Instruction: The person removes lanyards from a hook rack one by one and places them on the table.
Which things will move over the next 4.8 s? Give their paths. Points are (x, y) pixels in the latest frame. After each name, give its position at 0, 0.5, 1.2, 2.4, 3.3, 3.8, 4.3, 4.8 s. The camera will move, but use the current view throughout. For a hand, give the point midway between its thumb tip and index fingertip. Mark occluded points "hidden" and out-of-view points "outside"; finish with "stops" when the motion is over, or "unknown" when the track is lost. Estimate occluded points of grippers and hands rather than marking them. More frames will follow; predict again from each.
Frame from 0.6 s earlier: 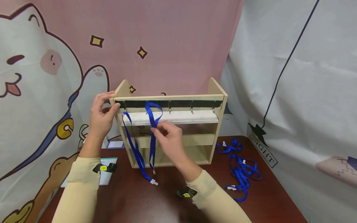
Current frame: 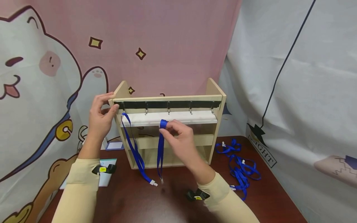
blue lanyard with white clip: (161, 146) (182, 145) (206, 145) (214, 155) (229, 177) (219, 177) (216, 177) (214, 178)
right hand: (164, 131) (185, 132) (212, 134) (222, 147) (233, 162) (225, 165) (219, 165) (218, 168)

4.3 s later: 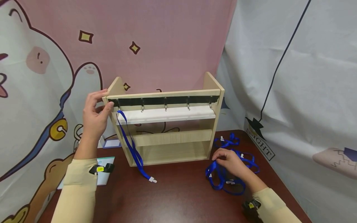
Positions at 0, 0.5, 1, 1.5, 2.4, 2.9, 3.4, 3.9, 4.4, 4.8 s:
blue lanyard with white clip: (215, 174) (213, 174) (213, 174) (209, 179) stops
blue lanyard with white clip: (132, 149) (132, 149) (132, 149) (132, 149) (132, 149) (132, 149) (128, 144) (128, 141) (126, 137) (126, 149)
right hand: (218, 160) (217, 164) (216, 164) (214, 158) (153, 142) (132, 141) (129, 145) (130, 143) (127, 136) (126, 130)

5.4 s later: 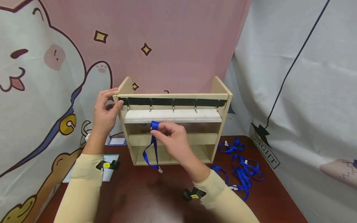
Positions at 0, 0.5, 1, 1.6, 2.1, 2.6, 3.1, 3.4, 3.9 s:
blue lanyard with white clip: (153, 146) (175, 153) (180, 158) (179, 171) (181, 179) (184, 189) (183, 187) (181, 187) (179, 187)
right hand: (156, 132) (179, 139) (187, 145) (188, 156) (193, 172) (197, 179) (192, 178) (189, 181) (186, 188)

